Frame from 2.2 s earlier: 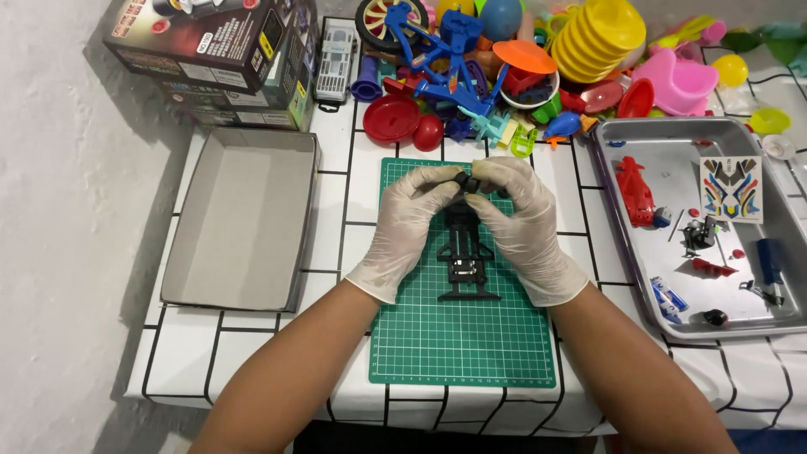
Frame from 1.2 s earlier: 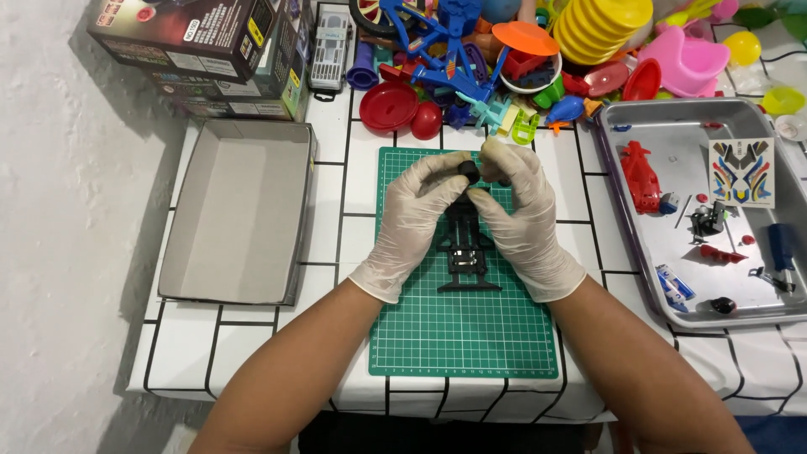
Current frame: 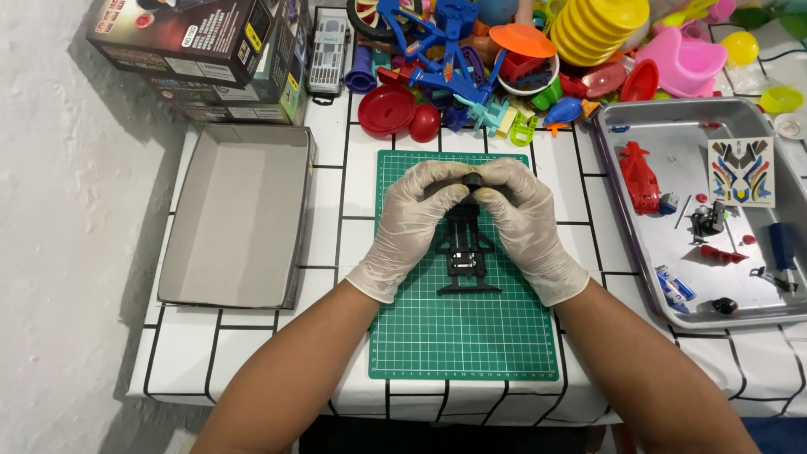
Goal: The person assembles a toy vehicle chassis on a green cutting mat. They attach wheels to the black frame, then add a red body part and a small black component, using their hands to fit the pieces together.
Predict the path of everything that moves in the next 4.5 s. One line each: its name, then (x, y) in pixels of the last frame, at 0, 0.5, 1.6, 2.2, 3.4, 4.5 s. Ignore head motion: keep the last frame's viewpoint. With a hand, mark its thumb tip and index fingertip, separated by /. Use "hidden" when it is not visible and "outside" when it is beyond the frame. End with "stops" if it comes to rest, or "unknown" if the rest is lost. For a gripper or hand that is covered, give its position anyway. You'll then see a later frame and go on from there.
small black wheel: (473, 182) (471, 182) (522, 142) (497, 166) (504, 170) (509, 170)
left hand: (473, 187)/(469, 169) (474, 183)/(473, 171) (436, 160)/(436, 142) (423, 160)/(432, 149) (416, 158)/(430, 150) (413, 158)/(428, 150)
right hand: (475, 191)/(476, 180) (475, 190)/(474, 185) (519, 149)/(528, 138) (496, 172)/(494, 154) (492, 186)/(488, 154) (507, 188)/(492, 152)

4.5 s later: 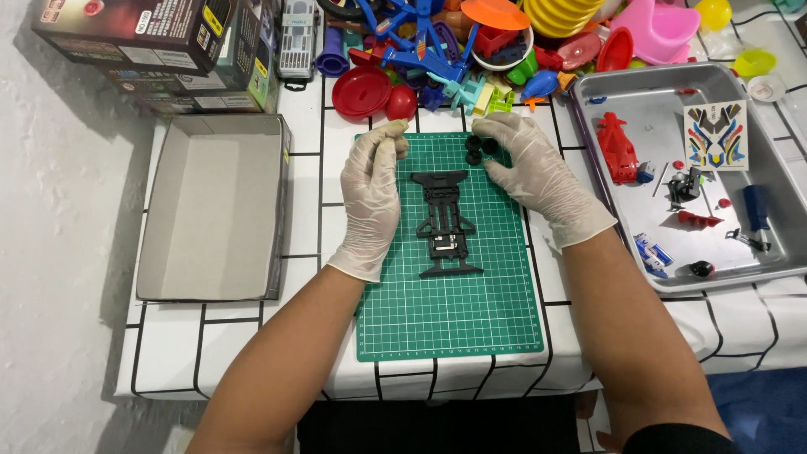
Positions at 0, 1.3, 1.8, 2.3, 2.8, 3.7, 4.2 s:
small black wheel: (702, 269) (702, 269) (702, 269) (711, 239) (708, 219) (684, 194) (682, 194)
left hand: (387, 137)/(403, 128) (470, 170)/(467, 146) (646, 200)/(642, 190) (682, 211)/(709, 188) (656, 177)/(665, 177) (646, 175)/(655, 178) (657, 180)/(659, 184)
right hand: (488, 164)/(471, 128) (550, 145)/(550, 127) (725, 256)/(727, 267) (725, 241)/(712, 243) (722, 224)/(708, 215) (699, 198)/(696, 185) (693, 206)/(690, 189)

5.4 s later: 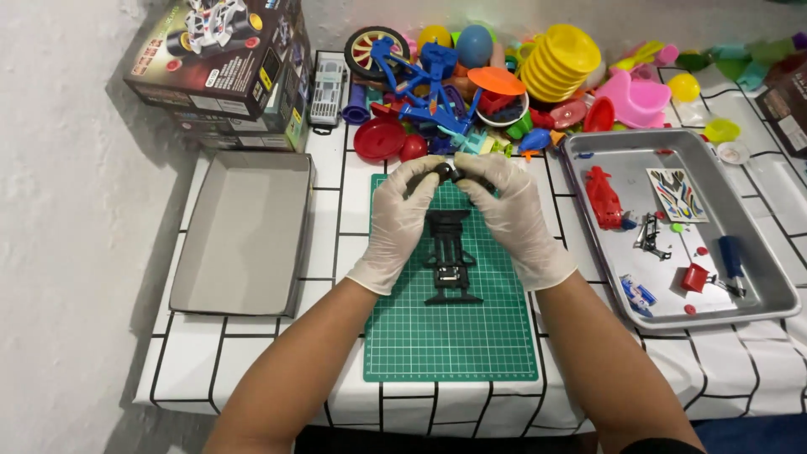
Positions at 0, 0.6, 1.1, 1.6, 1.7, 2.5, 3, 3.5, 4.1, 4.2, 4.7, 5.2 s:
small black wheel: (448, 172) (449, 180) (457, 188) (458, 189) (458, 189) (460, 190) (452, 189) (490, 176) (501, 196) (500, 196) (491, 198) (490, 199)
left hand: (439, 170)/(442, 153) (446, 185)/(445, 171) (459, 196)/(453, 174) (459, 197)/(453, 178) (459, 196)/(454, 178) (461, 194)/(457, 180) (452, 186)/(448, 170) (438, 183)/(443, 164) (404, 172)/(421, 156) (406, 173)/(421, 157) (410, 174)/(424, 158) (411, 174)/(427, 161)
right hand: (454, 182)/(456, 156) (453, 189)/(458, 171) (459, 198)/(470, 171) (458, 201)/(467, 178) (458, 201)/(467, 179) (456, 198)/(465, 184) (474, 184)/(474, 165) (481, 187)/(490, 161) (500, 204)/(496, 182) (500, 203)/(496, 182) (496, 209)/(492, 198) (501, 207)/(497, 190)

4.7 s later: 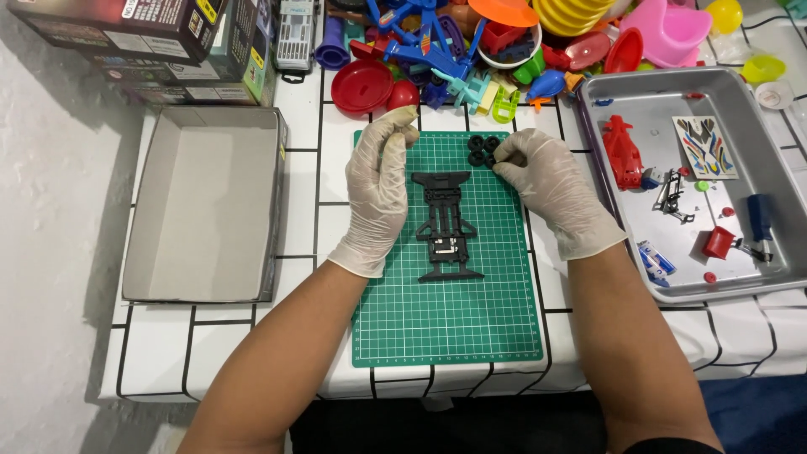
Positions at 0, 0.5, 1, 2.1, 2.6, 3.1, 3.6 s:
left hand: (395, 134)/(412, 113) (396, 133)/(416, 117) (390, 132)/(412, 115) (396, 134)/(410, 115) (393, 136)/(406, 115) (401, 132)/(413, 113) (443, 173)/(388, 87)
right hand: (498, 172)/(493, 159) (503, 168)/(500, 149) (481, 171)/(462, 138) (519, 175)/(500, 147) (504, 176)/(494, 139) (495, 175)/(493, 126) (534, 113)/(552, 150)

